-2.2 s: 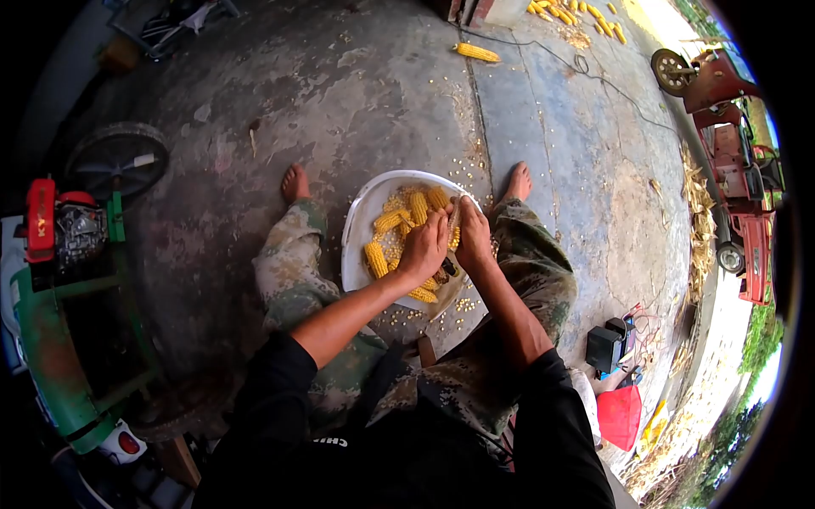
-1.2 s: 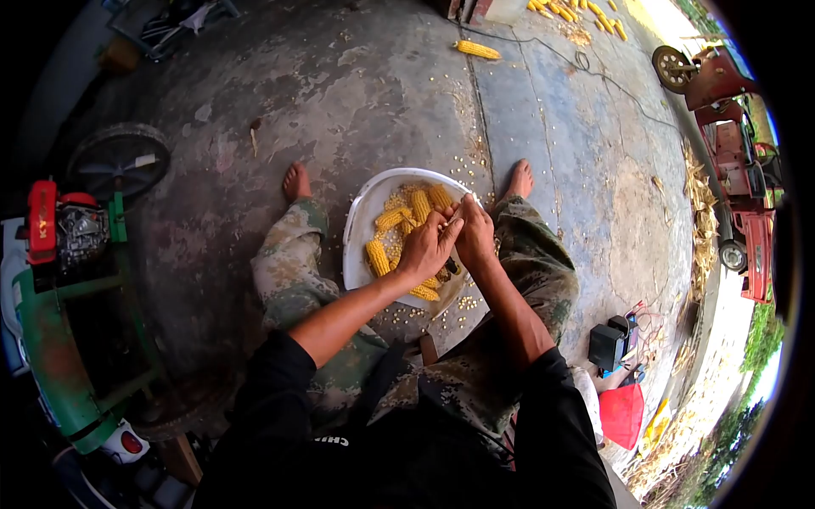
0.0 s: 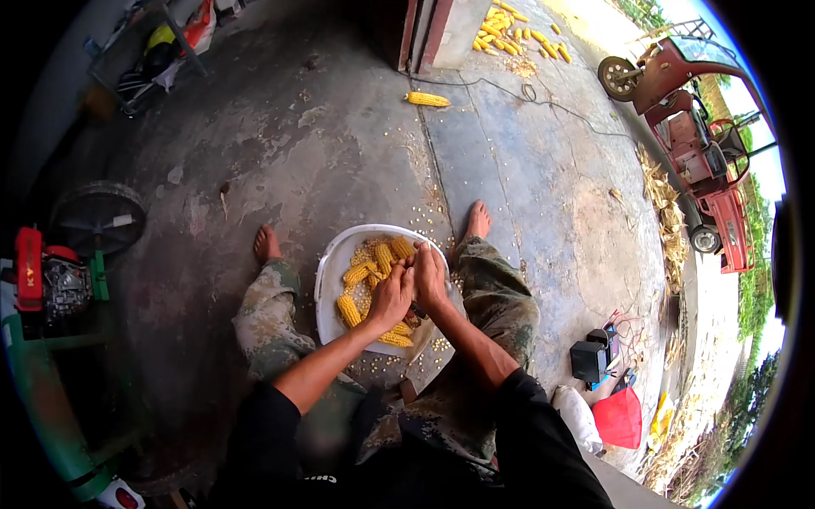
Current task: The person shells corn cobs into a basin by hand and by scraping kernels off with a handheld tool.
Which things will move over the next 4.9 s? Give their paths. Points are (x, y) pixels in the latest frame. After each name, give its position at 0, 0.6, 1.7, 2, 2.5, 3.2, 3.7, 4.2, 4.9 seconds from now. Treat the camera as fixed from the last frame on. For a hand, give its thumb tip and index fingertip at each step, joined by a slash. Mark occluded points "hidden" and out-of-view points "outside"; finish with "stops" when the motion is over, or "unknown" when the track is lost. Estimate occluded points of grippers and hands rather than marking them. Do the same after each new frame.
pale shelled corn cob: (413, 265) (431, 260) hidden hidden hidden hidden hidden hidden hidden
black and yellow screwdriver: (416, 309) (416, 309) (416, 309) (416, 309) (395, 295) (401, 291) (400, 277) hidden hidden
yellow corn cob: hidden (408, 277) (408, 277) (408, 277) (408, 277) (408, 277) (408, 277) (397, 277) (392, 281)
left hand: (412, 270)/(410, 262) (397, 263)/(400, 268) (388, 248)/(387, 243) (379, 238)/(378, 234) (351, 230)/(351, 224) (337, 229)/(339, 223) (347, 236)/(351, 232) (354, 238)/(358, 238) (356, 246)/(353, 241)
right hand: (425, 245)/(413, 245) (443, 231)/(424, 229) (732, 345)/(728, 337) (687, 295)/(684, 289) (396, 300)/(400, 296) (402, 299)/(409, 292) (396, 281)/(398, 267) (395, 290)/(401, 277) (388, 285)/(397, 291)

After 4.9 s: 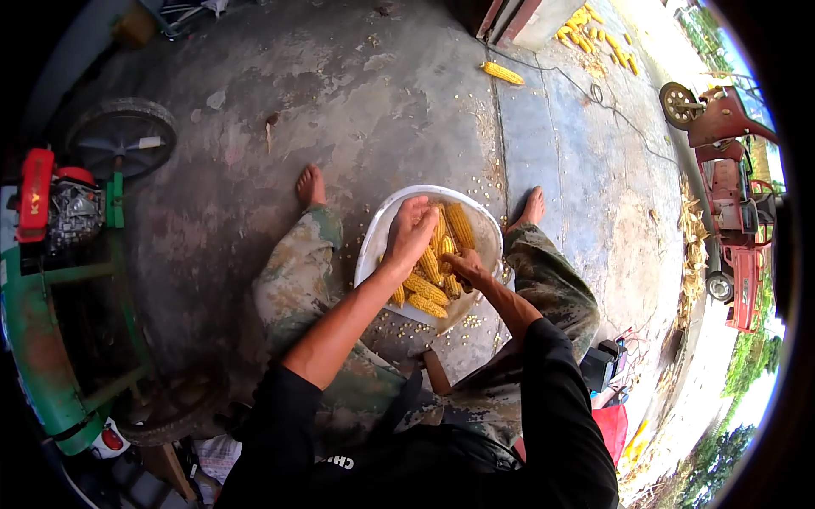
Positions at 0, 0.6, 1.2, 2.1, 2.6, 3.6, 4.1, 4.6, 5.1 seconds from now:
black and yellow screwdriver: hidden (482, 286) (480, 311) (491, 297) (468, 304) (464, 293) (466, 293) (452, 299) (444, 304)
yellow corn cob: (446, 251) (465, 268) (442, 280) (452, 288) (442, 276) (432, 264) (426, 263) (416, 266) (417, 266)
left hand: (435, 210)/(429, 202) (465, 262)/(472, 264) (449, 290)/(453, 274) (455, 299)/(464, 280) (439, 279)/(451, 268) (423, 264)/(438, 260) (422, 260)/(430, 256) (410, 252)/(421, 257) (409, 251)/(419, 255)
right hand: (443, 254)/(448, 261) (479, 283)/(472, 289) (472, 318)/(468, 306) (479, 296)/(474, 302) (459, 314)/(457, 322) (472, 299)/(462, 290) (470, 300)/(466, 287) (461, 309)/(459, 297) (451, 314)/(450, 304)

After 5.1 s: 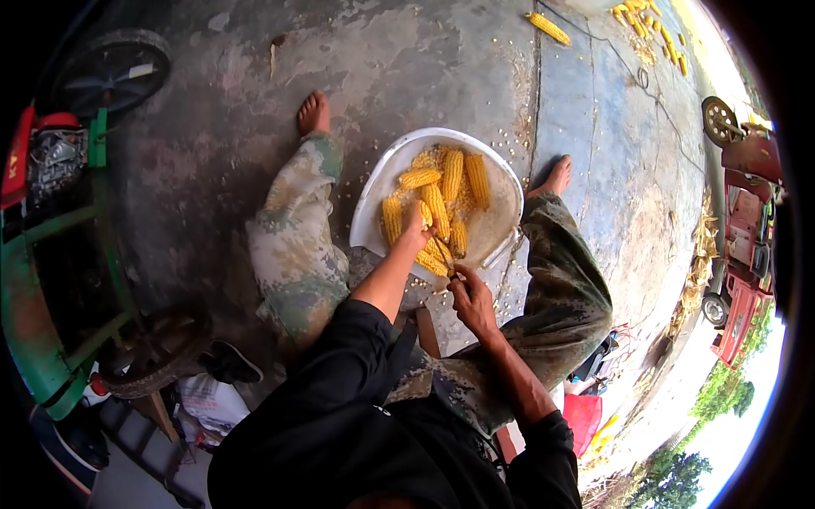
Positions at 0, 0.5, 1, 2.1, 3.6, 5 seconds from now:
black and yellow screwdriver: (450, 268) (450, 268) (445, 261) (439, 243) (440, 247) (482, 218)
right hand: (456, 282)/(456, 269) (456, 281)/(457, 269) (450, 272)/(450, 261) (440, 251)/(441, 244) (448, 250)/(446, 245) (477, 221)/(487, 209)

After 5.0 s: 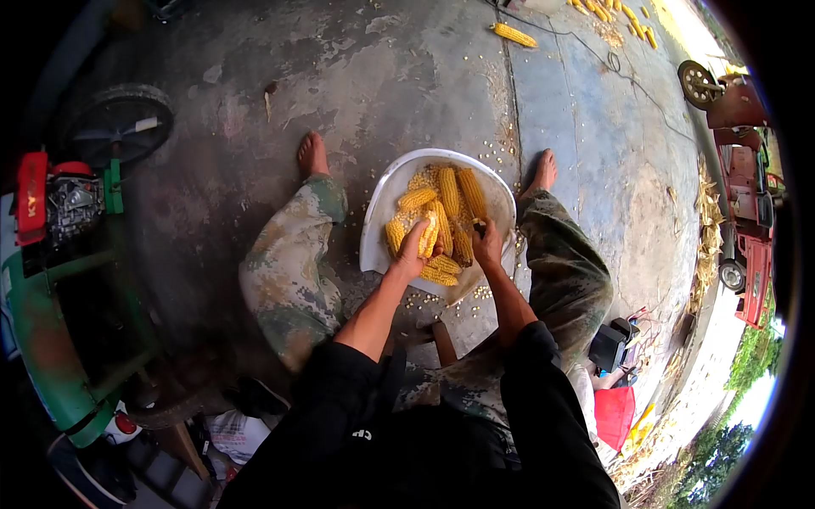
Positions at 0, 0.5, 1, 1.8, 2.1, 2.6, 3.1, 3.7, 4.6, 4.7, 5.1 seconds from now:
yellow corn cob: (428, 234) (458, 215) (470, 195) (480, 185) (479, 187) (467, 188) (471, 191) (461, 194) (461, 191) (460, 193) (451, 186)
left hand: (425, 219)/(438, 228) (469, 207)/(474, 209) (489, 197)/(486, 177) (486, 177)/(495, 173) (488, 183)/(493, 171) (482, 190)/(480, 169) (483, 184)/(487, 175) (480, 193)/(481, 177) (479, 202)/(473, 175) (478, 202)/(470, 175) (463, 167)/(465, 169)
right hand: (475, 231)/(483, 217) (484, 198)/(467, 212) (493, 191)/(472, 175) (507, 174)/(486, 169) (505, 173)/(483, 165) (494, 183)/(475, 169) (502, 171)/(477, 177) (489, 178)/(467, 175) (491, 185)/(473, 178) (491, 187)/(474, 179) (487, 178)/(466, 187)

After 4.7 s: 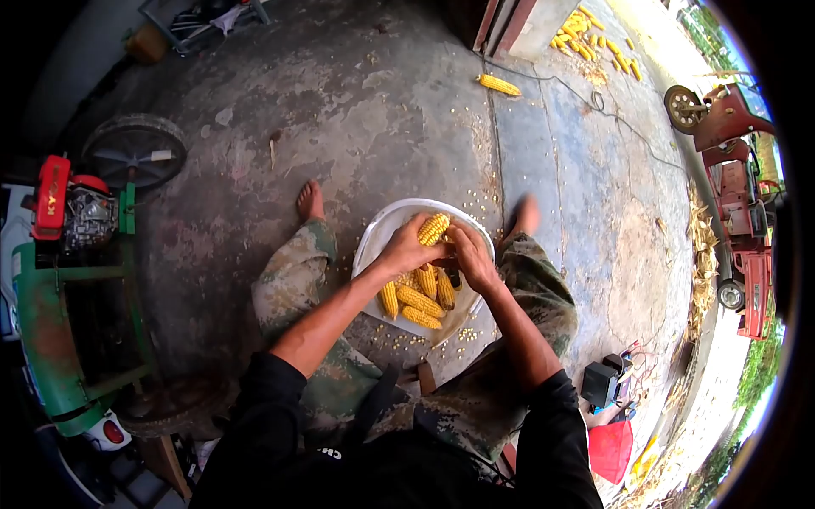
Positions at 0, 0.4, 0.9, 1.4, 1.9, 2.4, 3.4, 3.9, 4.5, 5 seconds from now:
left hand: (447, 243)/(441, 220) (432, 213)/(436, 215) (423, 192)/(433, 204) (419, 196)/(429, 206) (423, 200)/(426, 207) (422, 212)/(420, 214) (419, 213)/(421, 216) (436, 229)/(438, 220) (442, 242)/(437, 224) (444, 231)/(445, 222)
right hand: (455, 229)/(443, 223) (452, 221)/(437, 231) (433, 224)/(436, 219) (450, 224)/(435, 237) (438, 227)/(435, 241) (446, 231)/(440, 249) (444, 232)/(437, 239) (452, 222)/(441, 235) (447, 231)/(433, 240) (455, 221)/(440, 233)

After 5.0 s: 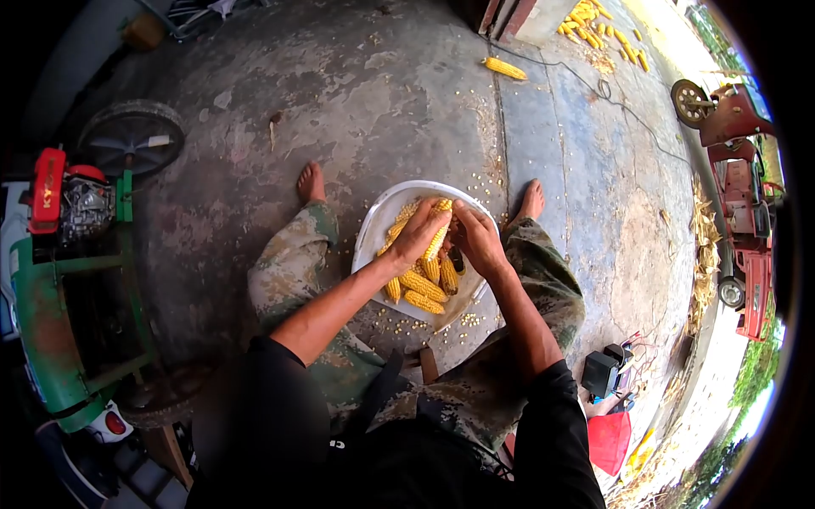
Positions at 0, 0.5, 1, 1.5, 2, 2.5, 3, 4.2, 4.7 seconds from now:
yellow corn cob: (438, 229) (433, 227) (434, 226) (432, 225) (436, 223) (424, 220) (437, 210) (434, 221) (427, 209)
left hand: (450, 215)/(450, 205) (454, 221)/(449, 207) (453, 222)/(452, 206) (452, 228)/(452, 204) (451, 226)/(447, 204) (426, 188)/(433, 198) (430, 183)/(438, 195) (421, 181)/(435, 206) (412, 183)/(426, 204)
right hand: (461, 204)/(445, 216) (460, 206)/(442, 213) (457, 210)/(440, 211) (456, 212)/(440, 213) (459, 216)/(444, 215) (454, 208)/(433, 225) (444, 211)/(432, 222) (453, 210)/(434, 230) (440, 214)/(430, 233)

